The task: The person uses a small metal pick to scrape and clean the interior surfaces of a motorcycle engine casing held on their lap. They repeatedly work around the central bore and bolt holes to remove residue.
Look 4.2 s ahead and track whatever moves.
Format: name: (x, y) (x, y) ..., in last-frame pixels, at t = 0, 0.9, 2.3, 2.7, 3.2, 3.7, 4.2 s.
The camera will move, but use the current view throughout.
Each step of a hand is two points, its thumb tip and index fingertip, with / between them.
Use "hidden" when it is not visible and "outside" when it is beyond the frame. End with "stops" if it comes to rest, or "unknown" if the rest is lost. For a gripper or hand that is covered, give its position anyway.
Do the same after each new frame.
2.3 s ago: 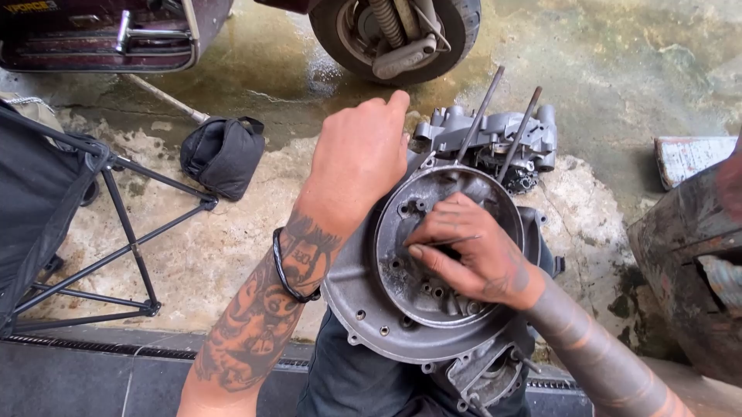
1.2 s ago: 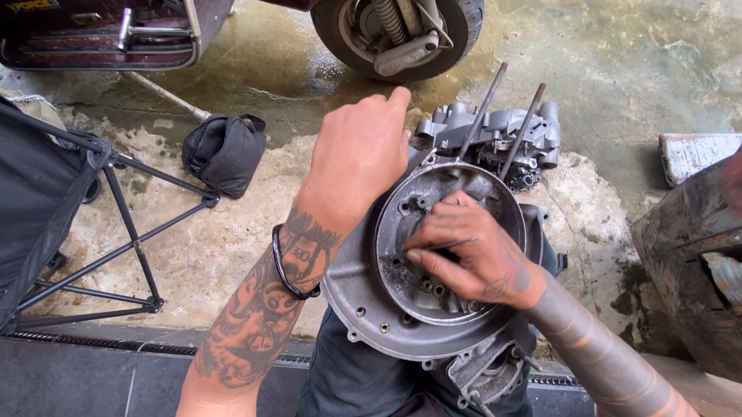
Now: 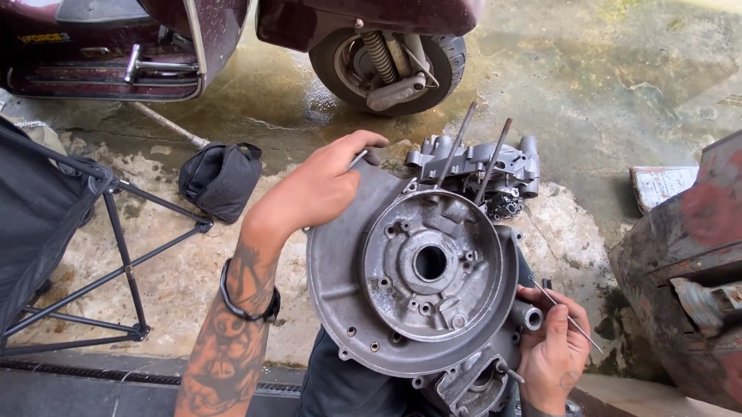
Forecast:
grey engine casing half with round housing and two long studs: (430, 263) (423, 270) (434, 282) (430, 286) stops
thin metal pick: (568, 316) (576, 227) (550, 317) (480, 308) (473, 314) (470, 318) (457, 315)
left hand: (347, 174)/(384, 142) (302, 279)/(304, 238) (415, 299)/(398, 230) (410, 303)/(393, 233) (404, 304)/(391, 234) stops
right hand: (562, 306)/(549, 296) (549, 221)/(531, 217) (504, 296)/(504, 281) (456, 291)/(453, 284) (446, 287)/(450, 288) (444, 287)/(452, 290) (435, 296)/(438, 291)

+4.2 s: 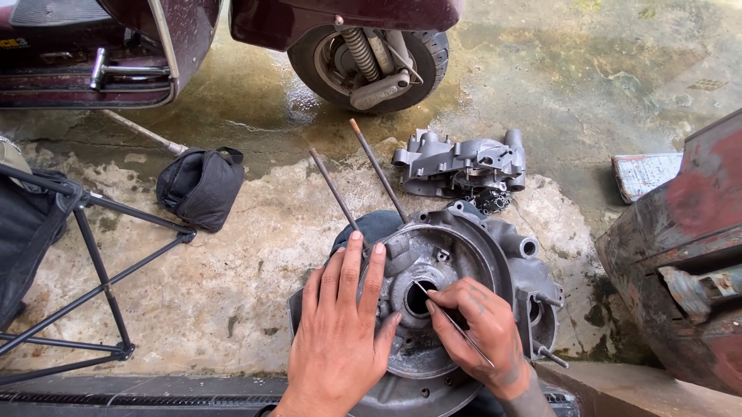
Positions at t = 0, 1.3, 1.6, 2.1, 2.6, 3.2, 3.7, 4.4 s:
thin metal pick: (454, 324) (458, 334) (457, 335) (460, 336) (459, 338) (461, 337) (460, 337) (488, 337)
right hand: (431, 306)/(434, 300) (435, 305)/(443, 309) (433, 304)/(441, 307) (436, 303)/(442, 302) (435, 301)/(439, 301) (435, 300)/(440, 300) (437, 298)/(438, 297) (455, 295)/(459, 296)

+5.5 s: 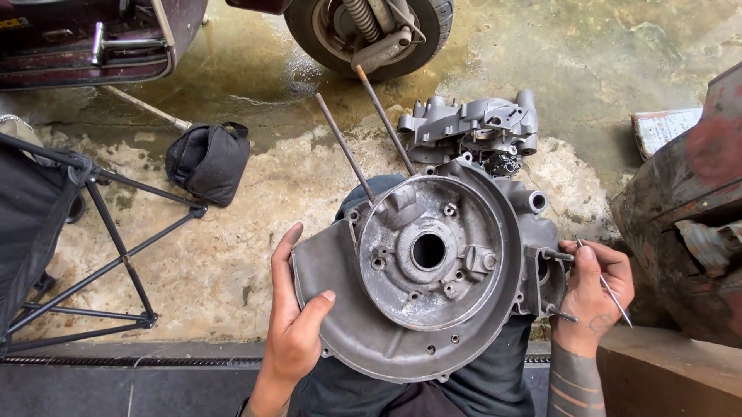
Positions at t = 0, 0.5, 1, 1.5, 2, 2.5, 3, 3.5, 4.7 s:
grey engine casing half with round housing and two long studs: (428, 251) (428, 248) (427, 248) (425, 249) (423, 197) (413, 224) (415, 224) (428, 210) (424, 206)
thin metal pick: (605, 284) (604, 283) (603, 280) (600, 272) (598, 216) (584, 205) (596, 233) (629, 199) (479, 192)
left hand: (324, 293)/(299, 229) (322, 288)/(302, 220) (324, 297)/(304, 224) (318, 309)/(298, 227) (318, 248)/(296, 174) (316, 294)/(288, 229) (416, 253)/(391, 176) (426, 250)/(403, 178) (420, 209)/(429, 117)
right hand: (586, 249)/(586, 247) (585, 248)/(583, 249) (580, 247)/(580, 246) (583, 237)/(580, 241) (578, 185)/(576, 188) (557, 181)/(557, 182) (568, 204)/(565, 204) (559, 166)/(569, 155) (434, 183)/(438, 185)

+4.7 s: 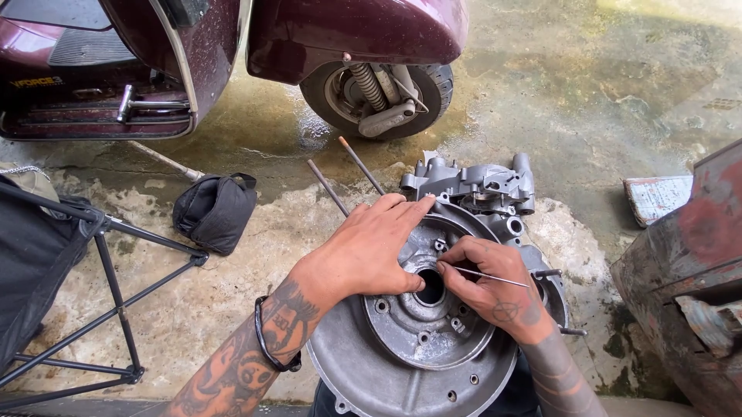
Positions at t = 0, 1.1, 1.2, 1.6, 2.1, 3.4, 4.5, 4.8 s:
thin metal pick: (481, 275) (472, 271) (470, 272) (467, 269) (467, 273) stops

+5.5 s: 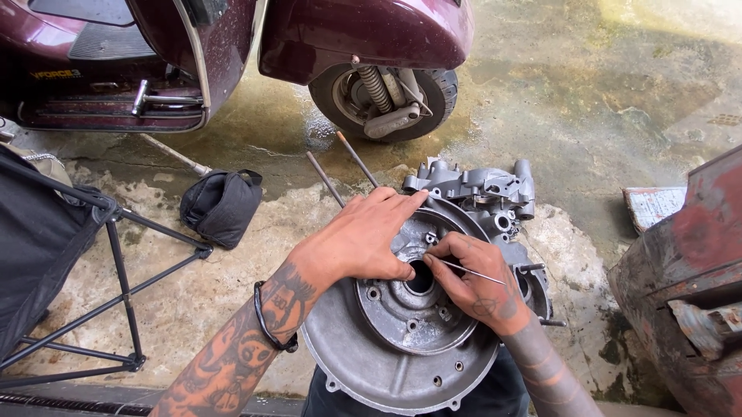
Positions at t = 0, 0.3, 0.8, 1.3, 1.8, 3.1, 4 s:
thin metal pick: (460, 268) (461, 270) (462, 270) (461, 272) (463, 280) stops
left hand: (415, 277)/(425, 193) (414, 278)/(425, 193) (413, 277)/(425, 193) (414, 278)/(424, 192) (412, 278)/(425, 195) (400, 300)/(414, 199) (392, 306)/(414, 210)

